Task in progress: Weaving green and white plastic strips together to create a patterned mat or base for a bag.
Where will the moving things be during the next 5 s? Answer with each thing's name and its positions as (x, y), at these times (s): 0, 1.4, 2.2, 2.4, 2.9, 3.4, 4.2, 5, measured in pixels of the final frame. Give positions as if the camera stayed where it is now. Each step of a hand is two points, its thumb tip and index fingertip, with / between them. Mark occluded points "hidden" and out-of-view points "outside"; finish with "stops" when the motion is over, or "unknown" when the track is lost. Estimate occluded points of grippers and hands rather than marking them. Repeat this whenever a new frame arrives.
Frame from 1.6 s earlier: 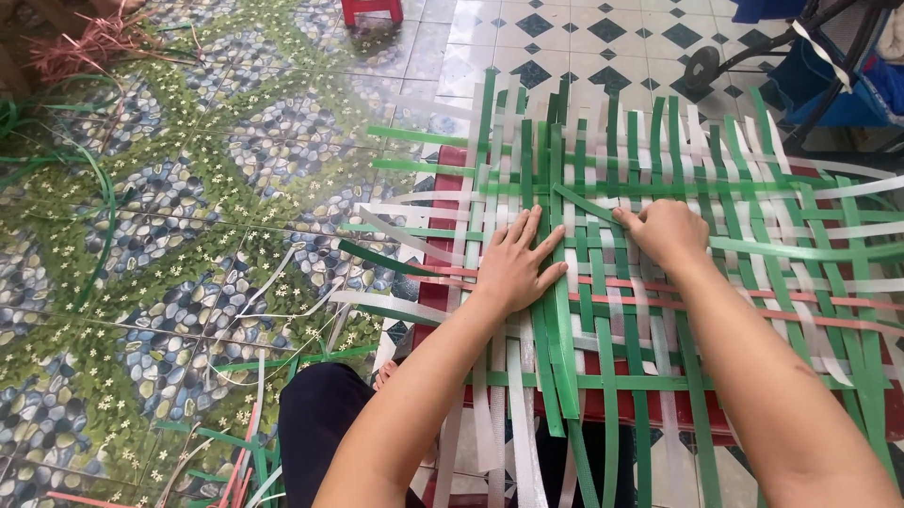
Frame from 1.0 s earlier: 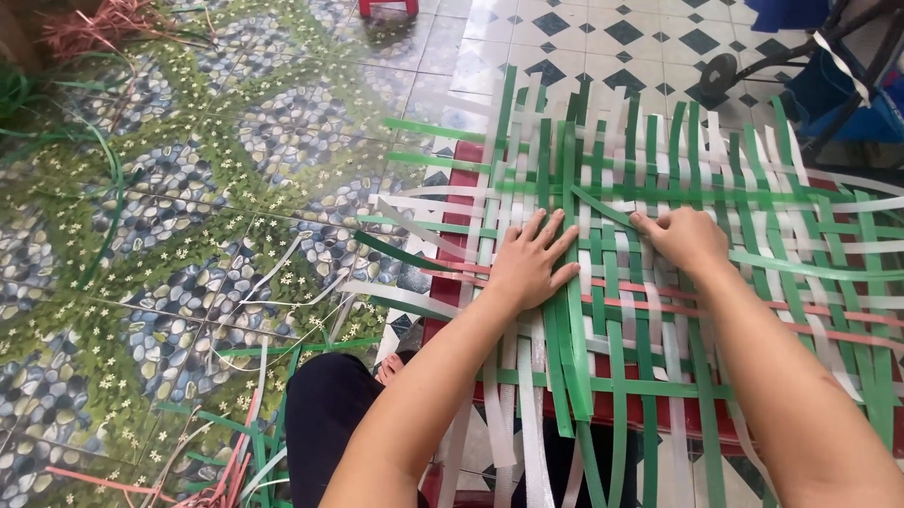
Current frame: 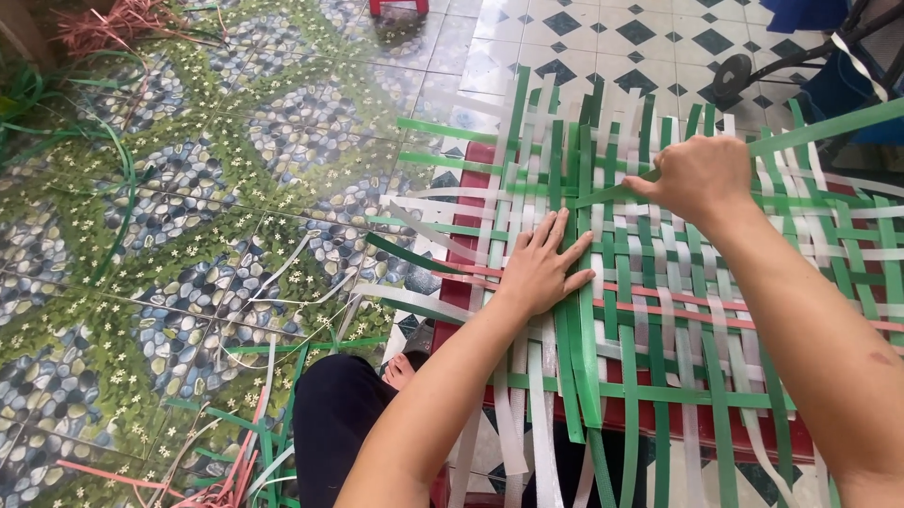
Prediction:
long green plastic strip: (763, 145) (734, 236) (731, 235) (730, 237) (711, 210) (713, 238) (710, 201) (713, 219)
left hand: (594, 273)/(592, 229) (593, 276)/(578, 223) (595, 279)/(569, 223) (595, 280)/(572, 225) (595, 280)/(575, 229) stops
right hand: (618, 183)/(682, 195) (639, 216)/(640, 218) (634, 213)/(631, 219) (634, 215)/(632, 220) (595, 203)/(610, 201) (596, 218)/(601, 204) (598, 214)/(605, 209) (589, 208)/(595, 185)

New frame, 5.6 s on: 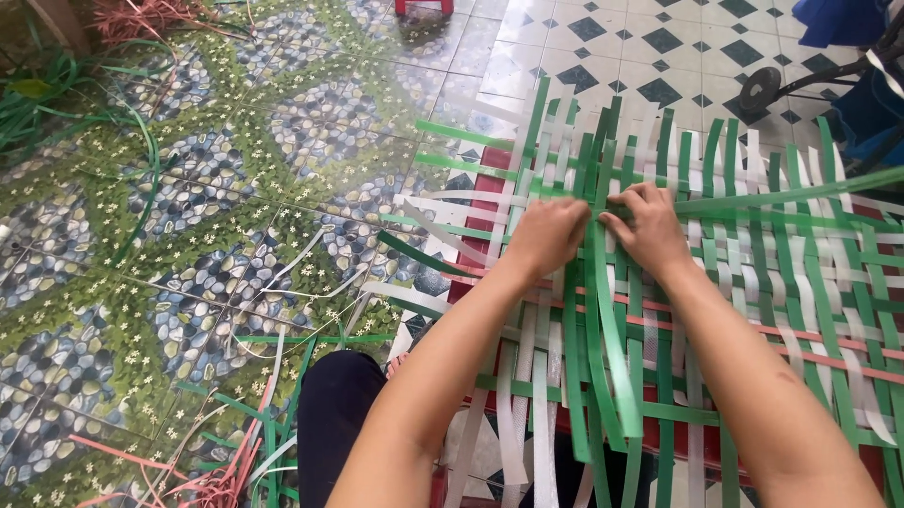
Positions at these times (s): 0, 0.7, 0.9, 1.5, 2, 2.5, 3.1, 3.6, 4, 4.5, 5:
long green plastic strip: (720, 203) (726, 207) (720, 212) (719, 213) (721, 213) (723, 243) (721, 231) (719, 227) (718, 213) (725, 209) (728, 221)
short green plastic strip: (571, 303) (561, 293) (555, 291) (556, 300) (556, 299) (563, 301) (560, 301) (559, 303) (548, 300) (562, 301) (572, 299)
left hand: (583, 225)/(586, 225) (572, 214)/(574, 201) (571, 211)/(575, 192) (571, 222)/(574, 198) (568, 215)/(574, 195) (567, 217)/(573, 196) (570, 217)/(566, 210) (569, 221)/(569, 203) (579, 236)/(577, 201) (564, 239)/(580, 199) (571, 239)/(578, 200)
right hand: (602, 216)/(611, 201) (603, 214)/(608, 193) (603, 214)/(607, 193) (601, 230)/(609, 203) (598, 220)/(604, 201) (595, 227)/(604, 192) (594, 228)/(606, 204) (593, 226)/(601, 204) (600, 232)/(590, 206) (595, 257)/(600, 206) (587, 259)/(596, 204)

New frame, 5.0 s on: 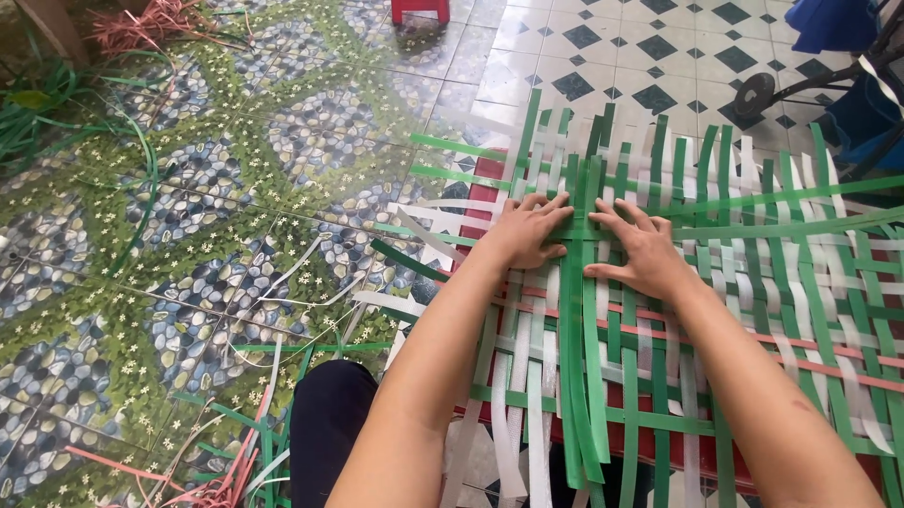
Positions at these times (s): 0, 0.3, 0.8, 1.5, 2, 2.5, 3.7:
left hand: (564, 250)/(571, 211) (565, 246)/(574, 203) (554, 243)/(557, 204) (563, 237)/(573, 179) (563, 232)/(569, 185) (560, 229)/(564, 202) (563, 229)/(556, 220)
right hand: (580, 270)/(588, 214) (584, 267)/(595, 212) (609, 243)/(609, 227) (610, 240)/(617, 194) (607, 236)/(625, 186) stops

